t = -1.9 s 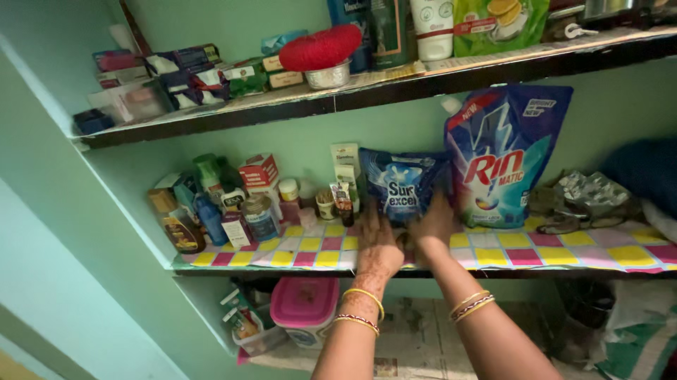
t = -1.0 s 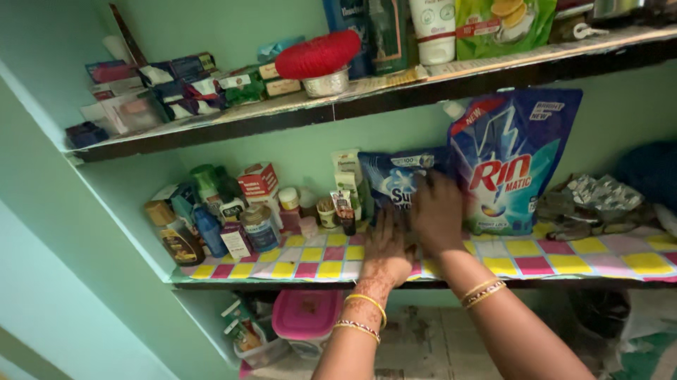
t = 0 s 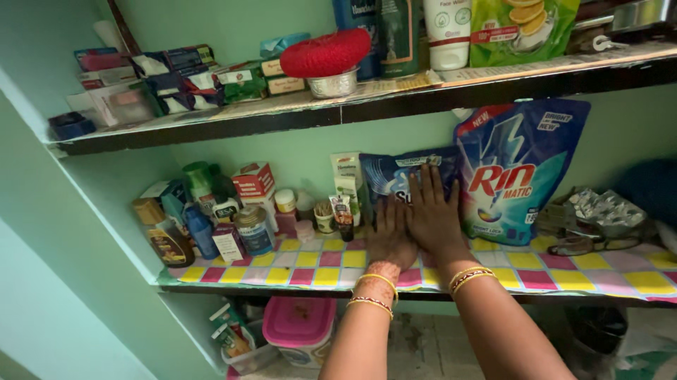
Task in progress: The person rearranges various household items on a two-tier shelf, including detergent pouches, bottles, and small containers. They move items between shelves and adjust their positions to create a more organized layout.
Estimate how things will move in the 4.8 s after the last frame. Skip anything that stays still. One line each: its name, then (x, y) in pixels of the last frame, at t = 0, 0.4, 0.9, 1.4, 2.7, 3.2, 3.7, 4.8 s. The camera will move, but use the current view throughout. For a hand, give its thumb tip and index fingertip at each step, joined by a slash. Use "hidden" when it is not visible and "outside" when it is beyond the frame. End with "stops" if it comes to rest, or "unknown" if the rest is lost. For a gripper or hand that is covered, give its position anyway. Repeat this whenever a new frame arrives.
small face wash tube with black cap: (342, 216) (342, 216) (342, 215) (351, 212) (353, 213) (354, 213) stops
tiny pale pink jar: (305, 230) (305, 230) (305, 230) (305, 230) (305, 230) (305, 230) (305, 230) (325, 229)
left hand: (417, 232)/(404, 201) (403, 264)/(380, 235) (352, 235)/(339, 228) (361, 233)/(344, 227) (375, 239)/(348, 224) (371, 237)/(350, 224) (361, 234)/(352, 228) (330, 239)/(315, 227)

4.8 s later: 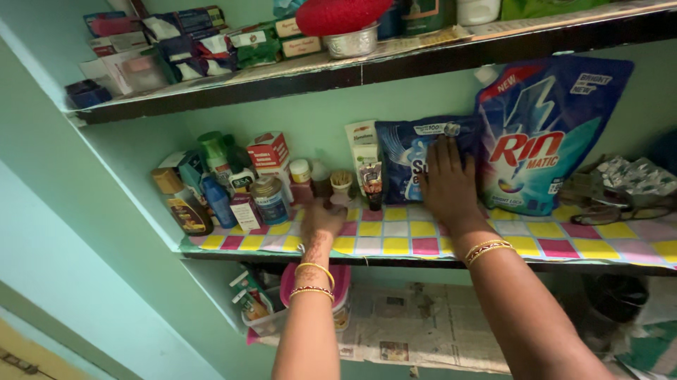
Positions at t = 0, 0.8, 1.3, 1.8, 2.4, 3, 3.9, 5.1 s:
tiny pale pink jar: (338, 201) (350, 200) stops
left hand: (344, 210)/(328, 199) (343, 210)/(340, 204) (353, 223)/(333, 209) (328, 239)/(297, 237) (261, 234)/(226, 232) (240, 254)/(230, 250) (332, 268)/(335, 247) (359, 209)/(343, 200)
right hand: (419, 175)/(433, 144) (418, 175)/(431, 145) (405, 186)/(412, 169) (386, 215)/(397, 208) (386, 216)/(392, 211) (386, 217)/(391, 216) (390, 221)/(390, 216) (423, 221)/(426, 218)

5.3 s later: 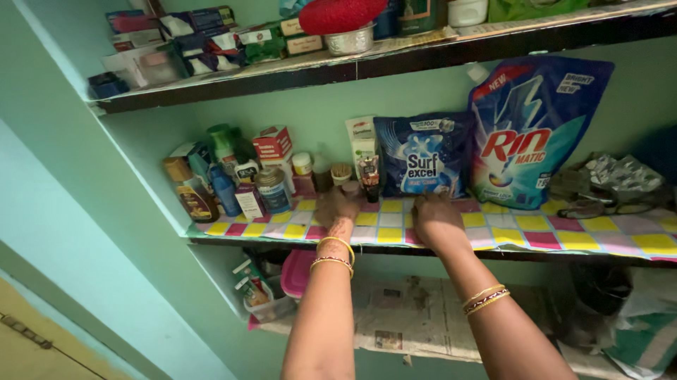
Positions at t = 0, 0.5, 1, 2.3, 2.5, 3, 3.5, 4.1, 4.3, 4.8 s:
tiny pale pink jar: (350, 189) (326, 195) stops
clear jar with blue label: (274, 191) (274, 191) (274, 191) (273, 188) (281, 186) (296, 185) stops
small purple and white box: (251, 203) (251, 203) (251, 203) (251, 203) (251, 203) (251, 203) (246, 199) (266, 193) stops
left hand: (362, 191)/(340, 191) (336, 196)/(322, 192) (324, 198)/(315, 195) (302, 196)/(255, 197) (308, 194)/(263, 202) (314, 199)/(270, 199) (274, 202)/(241, 209) (275, 201)/(254, 200) (279, 203)/(260, 199) (282, 203)/(262, 202)

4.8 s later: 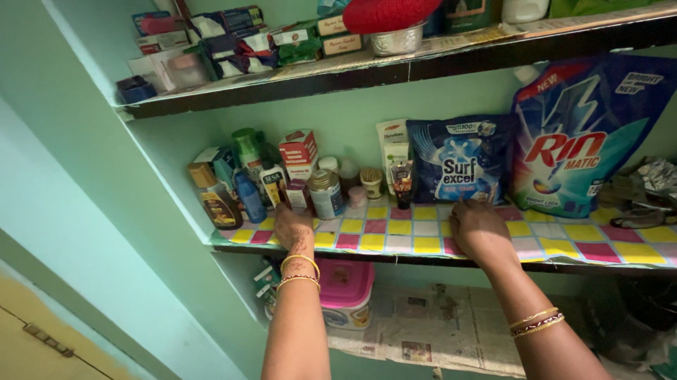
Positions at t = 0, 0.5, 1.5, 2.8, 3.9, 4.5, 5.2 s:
blue Surf Excel detergent pouch: (458, 160) (458, 160) (458, 160) (458, 160) (469, 170) (404, 183) (406, 198)
Rin Matic spouted detergent pouch: (577, 139) (577, 139) (577, 139) (599, 142) (611, 138) (618, 142) (560, 130)
left hand: (309, 207)/(288, 206) (310, 212)/(284, 204) (423, 218)/(419, 217) (431, 218)/(425, 212) (478, 196)/(423, 171) (384, 201)/(369, 190) (370, 220)/(372, 214)
right hand: (454, 218)/(457, 213) (455, 221)/(458, 217) (522, 228)/(528, 225) (659, 122)/(633, 133) (651, 126)/(635, 132) (639, 130)/(636, 135) (597, 121)/(583, 135)

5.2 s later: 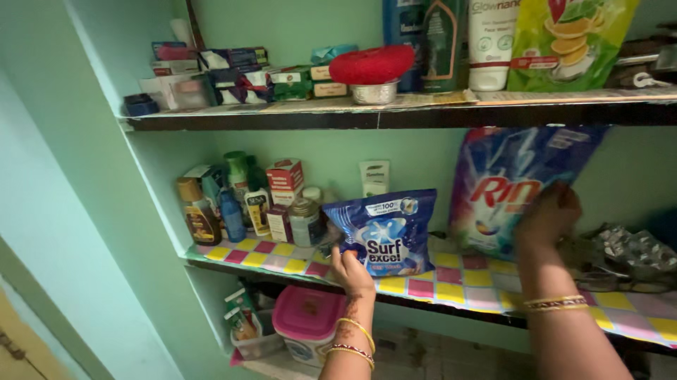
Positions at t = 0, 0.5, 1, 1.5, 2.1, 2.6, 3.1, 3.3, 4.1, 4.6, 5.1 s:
blue Surf Excel detergent pouch: (384, 235) (386, 234) (397, 232) (418, 230) (422, 231) (423, 235) (437, 234) (441, 233) (431, 220) (434, 220) (436, 222)
Rin Matic spouted detergent pouch: (512, 187) (439, 189) (445, 172) stops
small face wash tube with black cap: (328, 247) (328, 247) (328, 247) (328, 247) (328, 247) (328, 247) (328, 247) (328, 247) (328, 247) (328, 247) (355, 240)
left hand: (347, 252)/(351, 247) (349, 250)/(351, 243) (364, 246)/(368, 232) (401, 252)/(388, 226) (372, 232)/(372, 231) (386, 235)/(379, 236) (402, 240)/(382, 234) (403, 239)/(386, 237) (413, 251)/(385, 234) (415, 251)/(387, 233) (356, 248)/(349, 232)
right hand: (562, 183)/(550, 194) (477, 184)/(469, 196) (447, 217)/(451, 210) (427, 263)/(454, 233) (433, 255)/(463, 225) (400, 185)/(413, 185) (421, 178)/(416, 173) (421, 169)/(431, 173) (427, 224)/(425, 203) (423, 231)/(423, 214) (408, 253)/(403, 225)

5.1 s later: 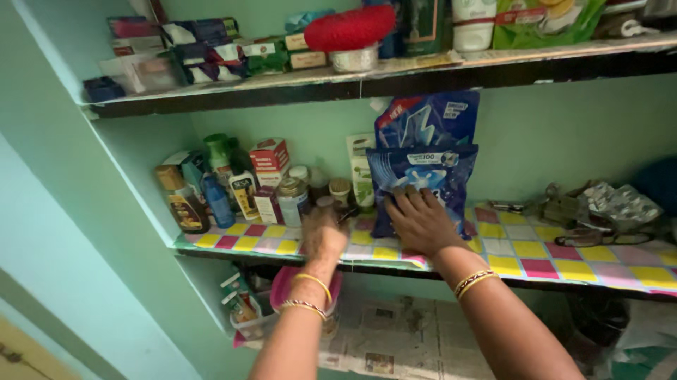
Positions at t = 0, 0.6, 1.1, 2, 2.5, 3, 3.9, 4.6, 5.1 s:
small face wash tube with black cap: (340, 215) (326, 205) (344, 196) (351, 195) (360, 195) stops
left hand: (343, 224)/(335, 208) (318, 206)/(316, 201) (336, 184)/(338, 173) (356, 214)/(343, 200) (364, 212)/(361, 203) (375, 217)/(364, 213) (366, 217)/(363, 207) (369, 221)/(360, 212) (371, 223)/(362, 210)

